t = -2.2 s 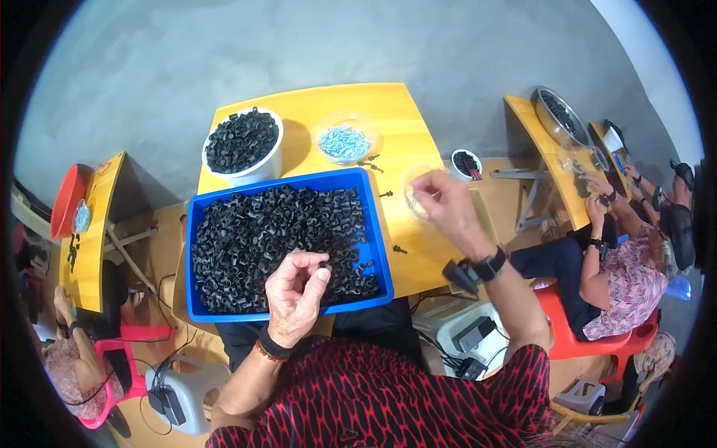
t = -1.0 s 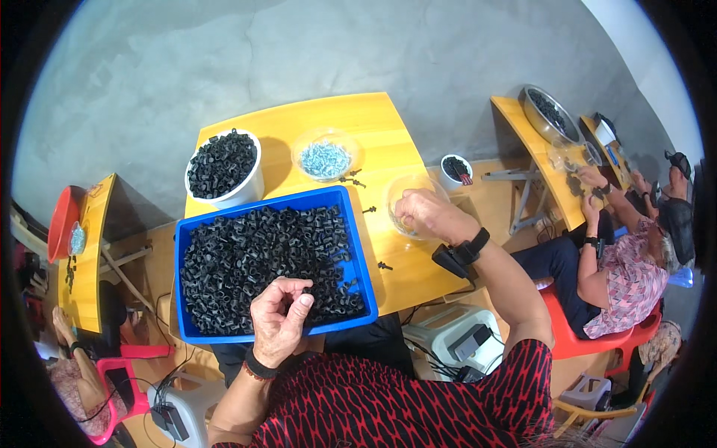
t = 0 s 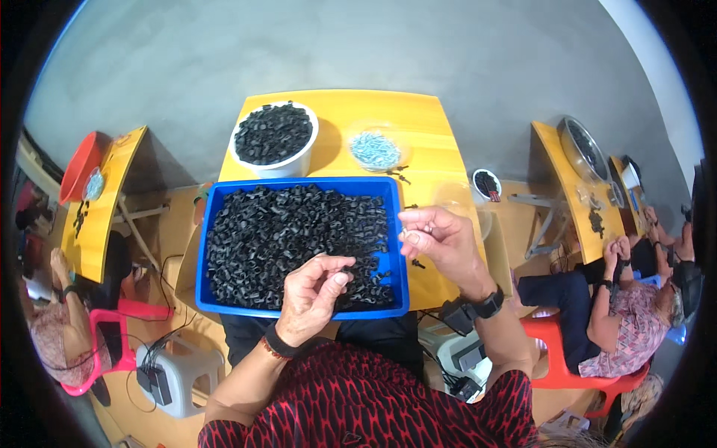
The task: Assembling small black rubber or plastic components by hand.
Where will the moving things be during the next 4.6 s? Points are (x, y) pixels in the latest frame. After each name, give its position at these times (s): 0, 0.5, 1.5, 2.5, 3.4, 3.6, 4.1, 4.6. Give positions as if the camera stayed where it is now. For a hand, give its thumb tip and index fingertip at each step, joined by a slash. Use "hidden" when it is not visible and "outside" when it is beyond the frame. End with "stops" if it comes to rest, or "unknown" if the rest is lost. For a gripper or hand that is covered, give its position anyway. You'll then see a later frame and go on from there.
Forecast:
small black plastic clip: (346, 270) (343, 263) (350, 267) (347, 267) (312, 252) (316, 253) (332, 258) (330, 258)
small metal nut: (429, 228) (373, 251) (356, 265) hidden hidden hidden (366, 239) (334, 254)
left hand: (346, 277)/(350, 264) (340, 268)/(340, 258) (347, 271)/(349, 267) (344, 268)/(349, 265) (307, 255)/(310, 247) (312, 255)/(315, 247) (328, 259)/(332, 254) unknown
right hand: (408, 236)/(402, 217) (378, 251)/(369, 241) (359, 268)/(355, 258) (357, 268)/(354, 258) (393, 272)/(391, 272) (389, 273)/(387, 273) (369, 243)/(365, 234) (345, 256)/(338, 251)

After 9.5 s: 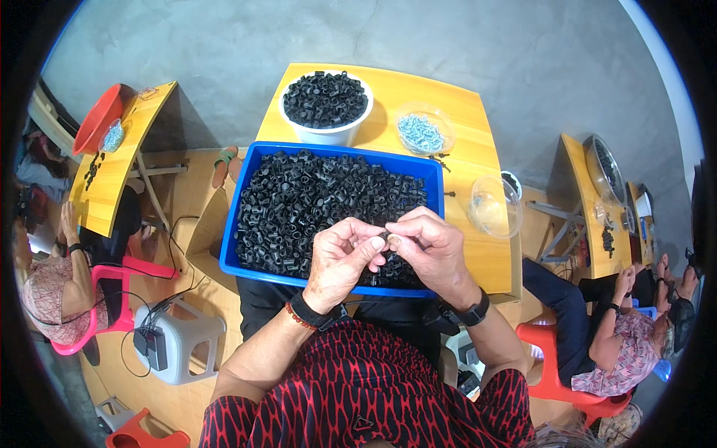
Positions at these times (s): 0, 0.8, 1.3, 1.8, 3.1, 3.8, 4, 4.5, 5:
small black plastic clip: (384, 236) (381, 237) (387, 235) (385, 238) (183, 232) hidden hidden hidden hidden
small black plastic clip: hidden hidden hidden hidden hidden (385, 255) (374, 274) (392, 256) (388, 261)
clear plastic bowl of metal nuts: (494, 207) (494, 207) (494, 207) (494, 207) (494, 207) (494, 207) (494, 207) (497, 207) (475, 211)
left hand: (381, 240)/(381, 233) (372, 236)/(375, 240) (382, 236)/(384, 237) (383, 242)/(384, 247) (183, 236)/(184, 234) (279, 263)/(274, 243) (374, 286)/(366, 267) (391, 260)/(385, 254) (385, 264)/(380, 260)
right hand: (395, 239)/(392, 230) (381, 258)/(384, 224) (379, 250)/(392, 231) (378, 256)/(388, 228) (421, 244)/(421, 241) (392, 262)/(393, 252) (387, 274)/(388, 269) (500, 237)/(496, 224) (482, 255)/(475, 244)

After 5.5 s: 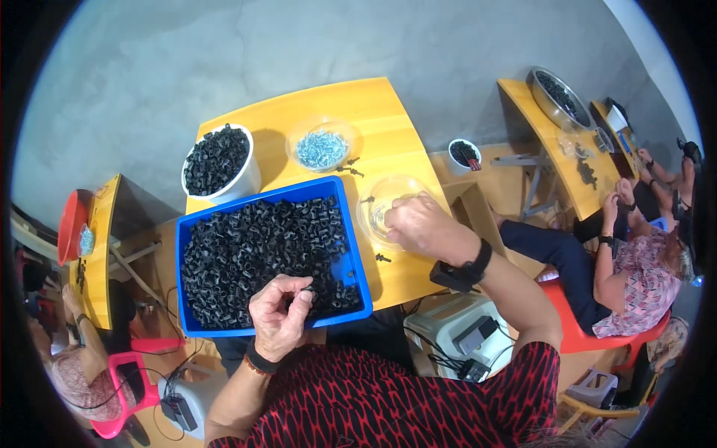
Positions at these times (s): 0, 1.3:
right hand: (393, 227)/(396, 225) (362, 236)/(354, 224)

